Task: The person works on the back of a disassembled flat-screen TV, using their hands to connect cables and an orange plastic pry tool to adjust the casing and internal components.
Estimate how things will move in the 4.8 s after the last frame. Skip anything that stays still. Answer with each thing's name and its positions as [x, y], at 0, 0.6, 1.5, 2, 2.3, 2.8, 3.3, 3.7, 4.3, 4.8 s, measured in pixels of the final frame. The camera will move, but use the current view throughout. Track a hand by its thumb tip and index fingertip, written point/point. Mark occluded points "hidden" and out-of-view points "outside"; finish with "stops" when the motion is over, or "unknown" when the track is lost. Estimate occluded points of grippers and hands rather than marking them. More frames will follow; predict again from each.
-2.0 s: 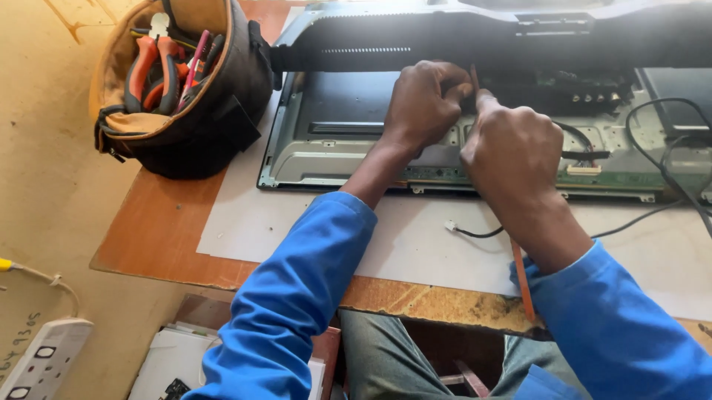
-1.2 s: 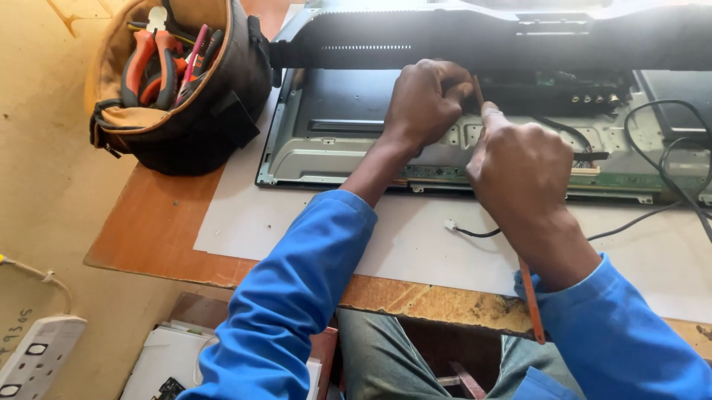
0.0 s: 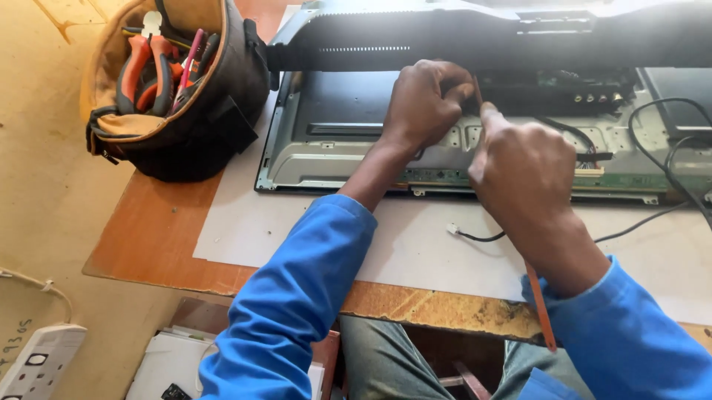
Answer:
long thin orange pry tool: [533, 278] [535, 281] [536, 267] [541, 277] [543, 254] [545, 246] [539, 268] [539, 274] [545, 268] [557, 284]
left hand: [467, 88]/[476, 91] [468, 88]/[475, 93] [468, 88]/[474, 95] [467, 88]/[472, 93] [460, 78]/[472, 89] [453, 76]/[471, 82] [469, 92]/[472, 90] [468, 93]/[475, 95] [465, 95]/[477, 93] [457, 99]/[470, 85]
right hand: [493, 135]/[487, 105] [495, 134]/[488, 104] [491, 130]/[486, 105] [491, 135]/[485, 111] [489, 124]/[484, 97] [500, 138]/[489, 99] [493, 143]/[485, 111] [501, 151]/[485, 112] [496, 138]/[484, 108] [506, 142]/[493, 106]

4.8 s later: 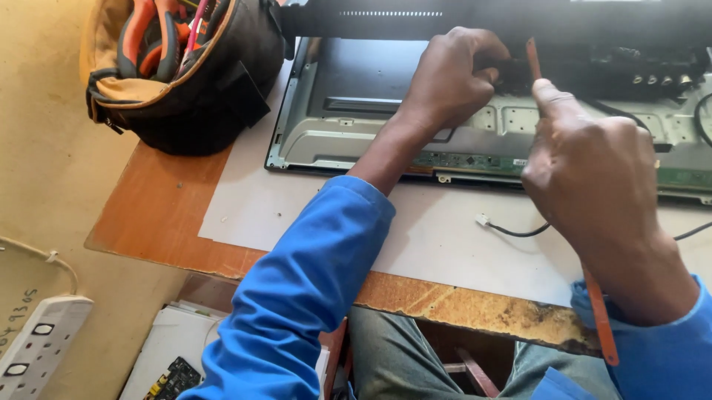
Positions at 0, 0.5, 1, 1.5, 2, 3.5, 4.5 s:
long thin orange pry tool: [593, 289] [578, 287] [555, 279] [567, 294] [575, 296] [583, 286] [637, 290]
right hand: [549, 125]/[536, 83] [536, 133]/[524, 88] [528, 134]/[515, 85] [533, 140]/[521, 88] [537, 137]/[533, 92] [542, 133]/[528, 89] [581, 118]/[570, 72]

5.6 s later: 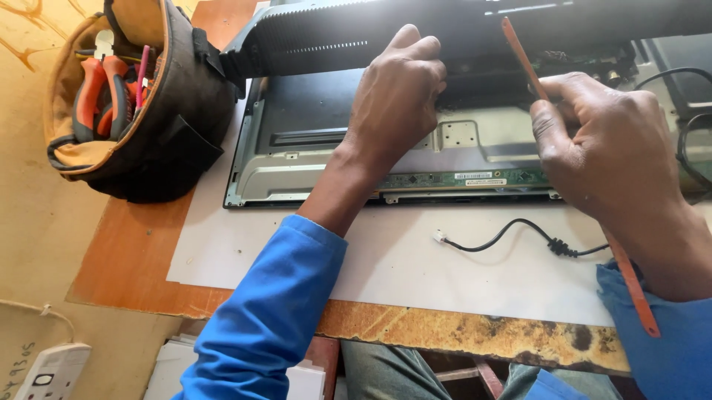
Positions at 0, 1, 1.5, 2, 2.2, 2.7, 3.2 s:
long thin orange pry tool: [619, 253] [615, 256] [600, 263] [605, 258] [608, 253] [609, 250] outside
left hand: [414, 79]/[415, 104] [419, 86]/[426, 103] [426, 84]/[432, 101] [425, 84]/[423, 101] [426, 56]/[415, 66] [448, 51]/[443, 58] outside
right hand: [541, 105]/[537, 89] [535, 110]/[526, 98] [518, 123]/[509, 114] [529, 117]/[519, 108] [535, 112]/[525, 99] [537, 110]/[523, 103] outside

